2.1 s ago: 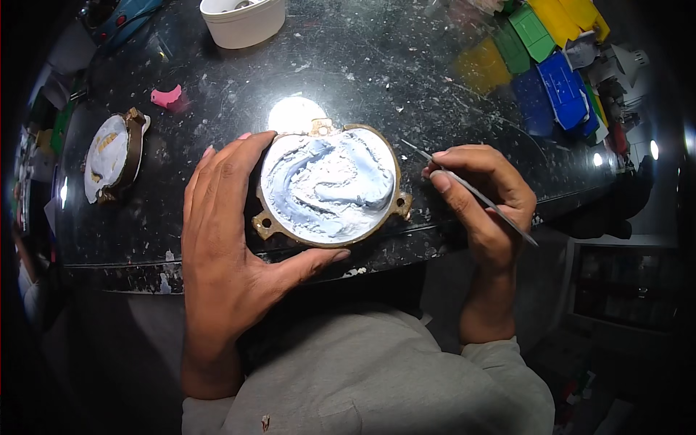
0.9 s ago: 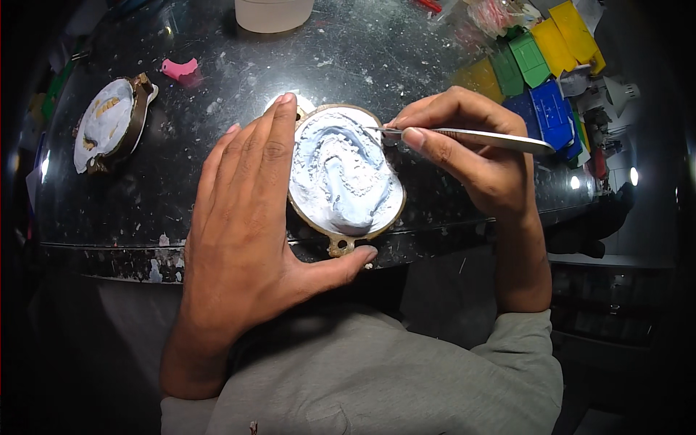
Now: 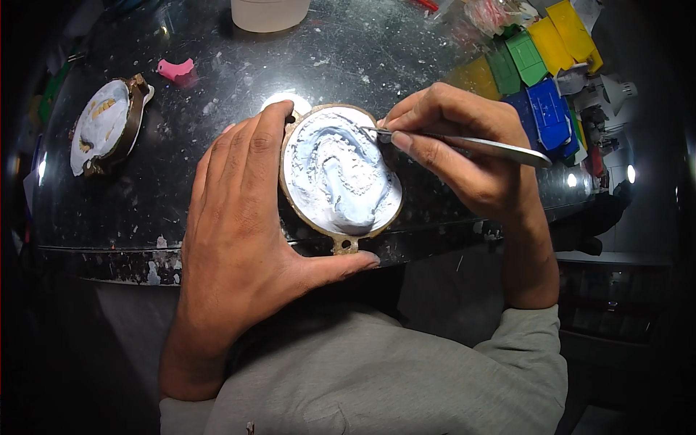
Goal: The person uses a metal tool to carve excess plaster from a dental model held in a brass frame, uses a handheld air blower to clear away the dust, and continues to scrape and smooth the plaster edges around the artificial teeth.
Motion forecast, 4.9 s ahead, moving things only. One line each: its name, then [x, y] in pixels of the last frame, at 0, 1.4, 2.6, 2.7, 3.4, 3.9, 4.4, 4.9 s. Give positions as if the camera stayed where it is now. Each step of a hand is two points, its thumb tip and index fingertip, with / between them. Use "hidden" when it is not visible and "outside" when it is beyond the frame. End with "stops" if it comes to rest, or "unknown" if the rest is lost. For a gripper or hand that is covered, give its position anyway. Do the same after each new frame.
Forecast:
flat metal carving knife: [459, 142] [457, 154] [443, 185] [446, 181] [418, 200] [450, 154] [447, 133] [444, 160]
right hand: [398, 138]/[400, 125] [393, 148]/[392, 129] [392, 166]/[393, 147] [393, 164]/[397, 144] [369, 193]/[365, 176] [391, 163]/[381, 145] [382, 150]/[375, 129] [386, 158]/[382, 140]

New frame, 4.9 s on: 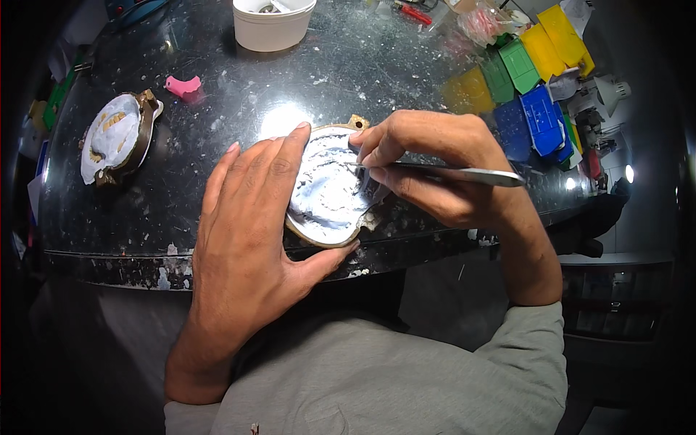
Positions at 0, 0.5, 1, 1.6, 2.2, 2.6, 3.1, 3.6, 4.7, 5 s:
flat metal carving knife: [435, 171] [437, 158] [432, 148] [431, 141] [437, 161] [448, 164] [436, 180] [437, 166] [434, 158] [433, 180]
left hand: [332, 244]/[310, 122] [335, 243]/[309, 122] [327, 243]/[311, 123] [313, 244]/[312, 125] stops
right hand: [381, 170]/[377, 154] [380, 167]/[371, 148] [374, 166]/[365, 149] [374, 156]/[367, 147] [383, 170]/[381, 153] [391, 171]/[386, 157] [369, 177]/[373, 162] [369, 176]/[365, 155] [374, 167]/[372, 151] [376, 182]/[375, 165]

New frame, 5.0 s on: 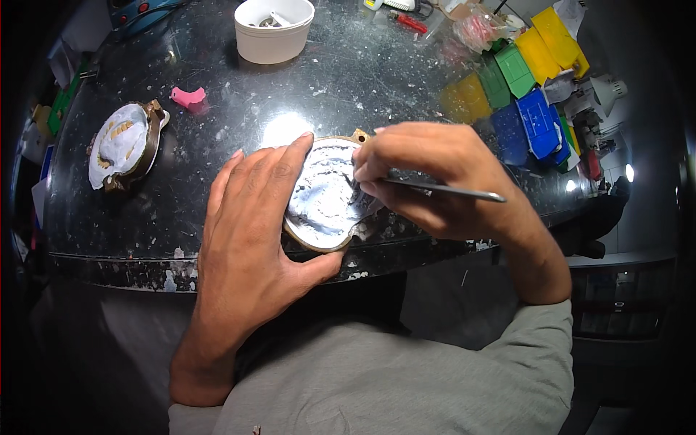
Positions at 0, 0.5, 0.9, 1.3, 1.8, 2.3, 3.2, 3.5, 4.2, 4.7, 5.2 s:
brass flask with pale blue plaster mold: [333, 192] [329, 192] [329, 193] [327, 193] [321, 188] [319, 190] [320, 188] [322, 188] [314, 195] [286, 166] [263, 280]
flat metal carving knife: [428, 186] [409, 204] [425, 192] [433, 240] [489, 188] [428, 241] [425, 243] [431, 238] [486, 257] [491, 195] [472, 241]
left hand: [317, 248]/[311, 134] [338, 253]/[303, 136] [336, 252]/[301, 136] [302, 239]/[295, 121] [323, 256]/[281, 131] [331, 249]/[296, 133] [339, 251]/[296, 137] [341, 249]/[296, 138] [336, 257]/[277, 131] [310, 214]/[257, 119] [315, 333]/[222, 203]
right hand: [374, 189]/[372, 172] [361, 190]/[357, 174] [371, 184]/[364, 167] [367, 223]/[366, 199] [453, 165]/[422, 122] [373, 216]/[377, 196] [374, 207]/[378, 191] [378, 197]/[376, 190] [503, 242]/[471, 194] [424, 168]/[457, 159] [487, 232]/[495, 233]

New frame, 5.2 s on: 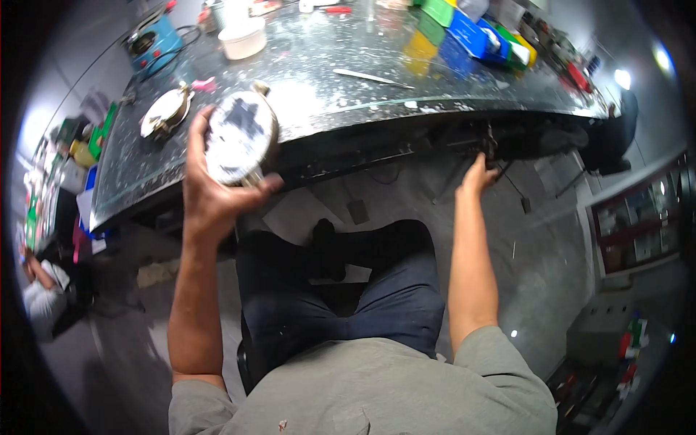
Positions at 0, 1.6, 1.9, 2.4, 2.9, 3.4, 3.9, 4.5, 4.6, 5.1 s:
brass flask with pale blue plaster mold: [239, 137] [314, 239] [315, 239] [317, 239] [321, 243] [290, 233] [271, 249] [293, 253] [297, 256] [310, 267]
metal air blow gun with hose: [489, 145] [367, 286] [373, 279] [359, 270] [357, 240] [395, 307] [390, 295] [447, 303] [467, 313] [440, 276]
left hand: [282, 180]/[217, 103] [334, 263]/[291, 218] [333, 264]/[291, 218] [334, 265]/[295, 218] [338, 268]/[301, 218] [316, 255]/[272, 215] [300, 270]/[252, 233] [324, 271]/[268, 234] [327, 275]/[268, 236] [340, 291]/[285, 245]
right hand: [476, 145]/[488, 148] [377, 292]/[372, 274] [373, 284]/[380, 267] [356, 278]/[369, 263] [347, 249]/[362, 232] [384, 324]/[385, 305] [383, 307]/[399, 293] [442, 321]/[442, 302] [456, 327]/[456, 310] [428, 286]/[436, 271]

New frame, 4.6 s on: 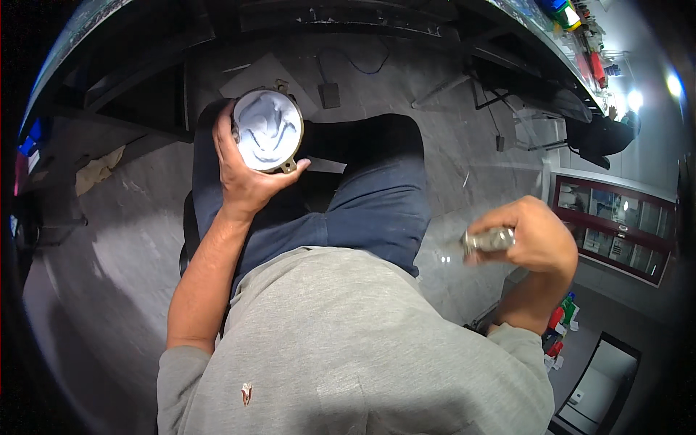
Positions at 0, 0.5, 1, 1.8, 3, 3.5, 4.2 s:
brass flask with pale blue plaster mold: [268, 130] [285, 146] [282, 139] [282, 138] [284, 138] [281, 138] [280, 143]
metal air blow gun with hose: [478, 241] [454, 188] [407, 205] [374, 198] [380, 201] [351, 205] [413, 202]
left hand: [302, 159]/[234, 100] [317, 182]/[258, 111] [312, 174]/[253, 108] [309, 172]/[253, 105] [312, 174]/[256, 105] [312, 173]/[252, 106] [314, 188]/[255, 108]
right hand: [464, 255]/[464, 234] [439, 198]/[448, 182] [383, 223]/[395, 185] [361, 218]/[366, 187] [358, 218]/[362, 188] [337, 222]/[350, 187] [394, 221]/[405, 190]

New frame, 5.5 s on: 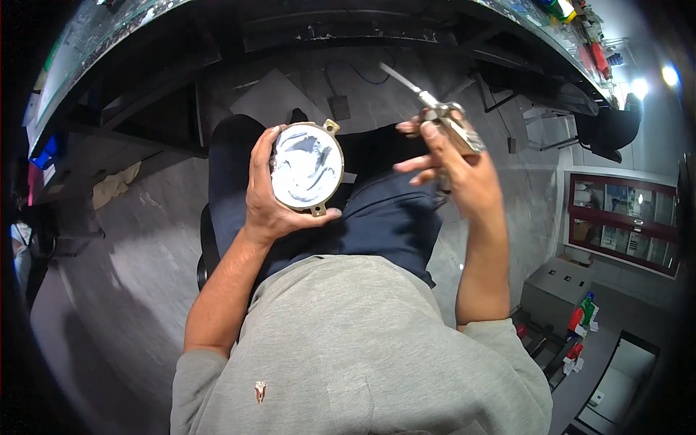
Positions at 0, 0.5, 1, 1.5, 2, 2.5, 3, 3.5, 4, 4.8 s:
brass flask with pale blue plaster mold: [307, 166] [342, 177] [331, 170] [325, 171] [320, 164] [304, 150] [304, 148] [297, 149] [297, 150] [301, 154]
metal air blow gun with hose: [447, 120] [391, 132] [386, 140] [381, 144] [386, 140] [413, 208] [407, 204] [407, 211] [420, 234] [378, 216]
left hand: [339, 213]/[280, 128] [366, 242]/[312, 130] [304, 208]/[302, 183] [305, 204]/[304, 195] [264, 125]/[325, 120] [267, 127]/[306, 120] [262, 129]/[293, 119] [258, 131]/[300, 113] [256, 128]/[302, 116] [260, 129]/[306, 117]
right hand: [430, 121]/[414, 120] [371, 147]/[355, 139] [360, 156]/[363, 133] [351, 162]/[359, 139] [357, 147]/[367, 119] [395, 225]/[402, 204] [377, 218]/[394, 194] [383, 222]/[398, 201] [399, 240]/[411, 221] [352, 232]/[370, 210]

